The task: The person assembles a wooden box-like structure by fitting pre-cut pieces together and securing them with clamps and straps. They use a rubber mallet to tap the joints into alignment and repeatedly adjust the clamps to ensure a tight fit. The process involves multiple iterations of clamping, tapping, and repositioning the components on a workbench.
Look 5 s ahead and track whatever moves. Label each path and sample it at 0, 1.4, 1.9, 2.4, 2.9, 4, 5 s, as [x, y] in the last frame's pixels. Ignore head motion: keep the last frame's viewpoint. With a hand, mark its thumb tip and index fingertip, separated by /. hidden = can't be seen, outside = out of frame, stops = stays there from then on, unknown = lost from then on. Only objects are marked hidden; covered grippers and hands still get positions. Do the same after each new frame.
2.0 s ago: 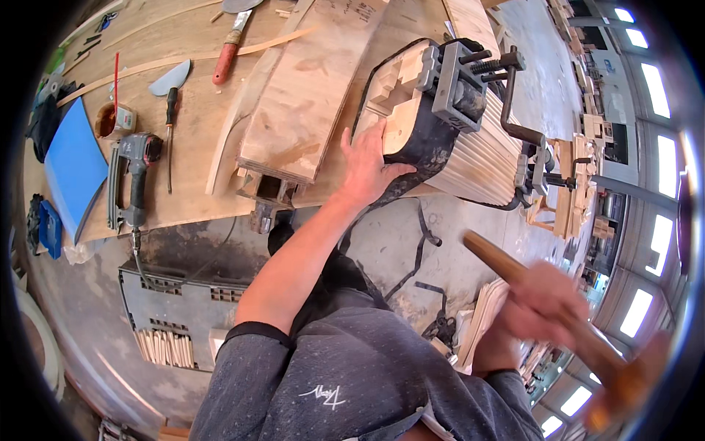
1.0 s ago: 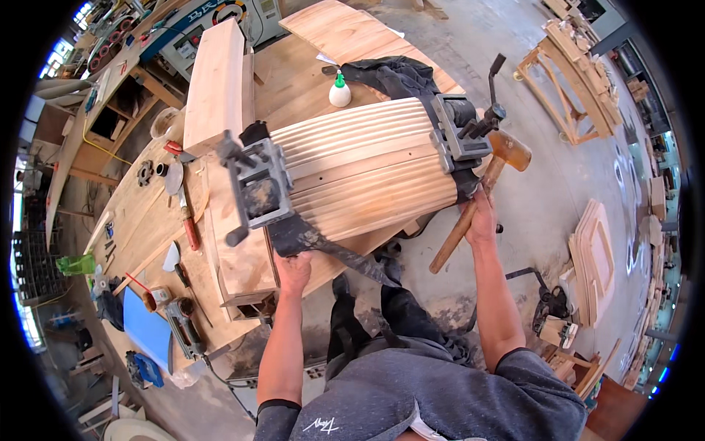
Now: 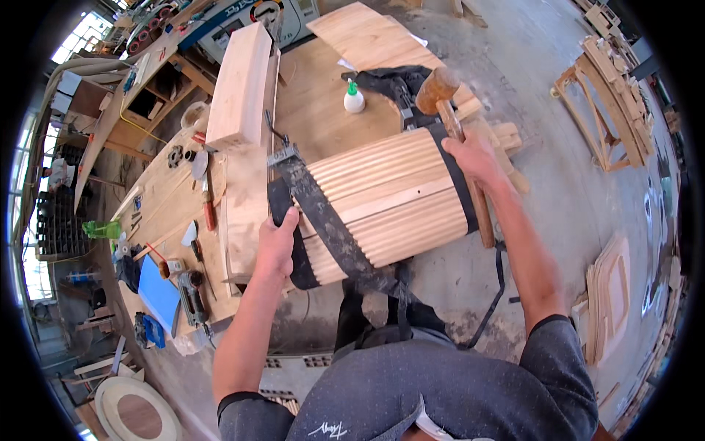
amber rubber mallet with wooden handle: [457, 132] [508, 228] [514, 209] [506, 202] [494, 129] [338, 186] [317, 179]
left hand: [293, 212]/[299, 216] [419, 242]/[398, 181] [416, 239]/[395, 178] [417, 247]/[394, 183] [420, 249]/[400, 188] [353, 245]/[313, 232] [365, 273]/[304, 244]
right hand: [446, 144]/[453, 149] [504, 232]/[510, 228] [515, 223]/[523, 210] [510, 221]/[517, 205] [493, 147]/[498, 135] [342, 197]/[335, 172] [326, 200]/[329, 172]

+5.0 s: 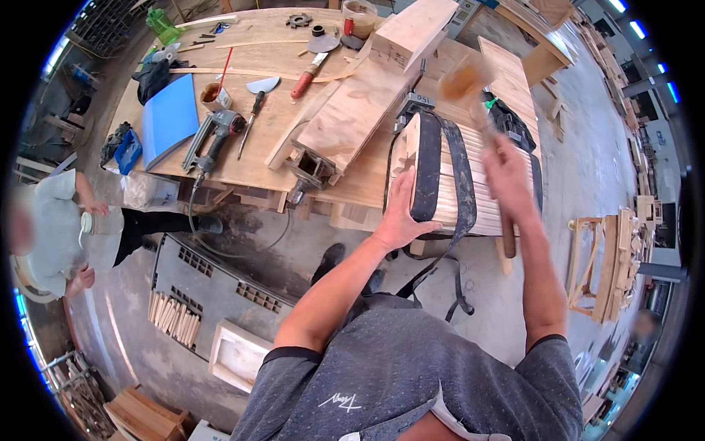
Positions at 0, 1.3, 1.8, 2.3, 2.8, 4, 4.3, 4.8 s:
amber rubber mallet with wooden handle: [488, 132] [598, 272] [476, 240] [466, 237] [485, 238] [559, 235] [553, 221] [544, 221]
left hand: [436, 225]/[412, 166] [429, 224]/[409, 167] [432, 224]/[413, 167] [431, 226]/[417, 171] [444, 213]/[416, 160] [402, 142]/[386, 159] [400, 139]/[378, 152] [398, 145]/[382, 158]
right hand: [490, 149]/[492, 136] [553, 257]/[547, 245] [469, 262]/[480, 253] [463, 247]/[473, 245] [469, 258]/[477, 255] [554, 231]/[547, 231] [545, 220]/[537, 222] [536, 223]/[533, 228]

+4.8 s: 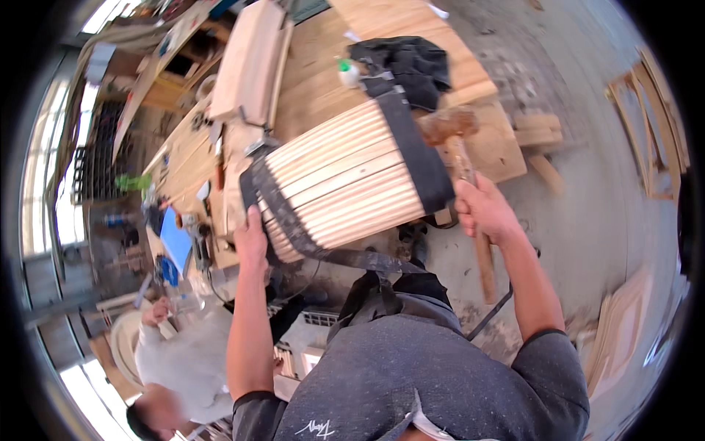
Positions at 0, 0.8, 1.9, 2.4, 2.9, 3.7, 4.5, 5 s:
fluted wooden column with strap clamps: [342, 179] [339, 183] [309, 194] [297, 206] [301, 173] [352, 173] [311, 201] [311, 201]
amber rubber mallet with wooden handle: [465, 174] [483, 163] [446, 176] stops
left hand: [253, 206]/[265, 213] [262, 208]/[274, 204] [224, 211]/[238, 208] [217, 227]/[224, 228] [304, 191]/[278, 202] [235, 251]/[216, 216] [245, 228]/[242, 192] [234, 222]/[235, 191]
right hand: [463, 177]/[466, 185] [488, 172]/[488, 173] [426, 164]/[429, 168] [414, 207]/[411, 208] [412, 185]/[397, 184] [420, 229]/[452, 192] outside outside

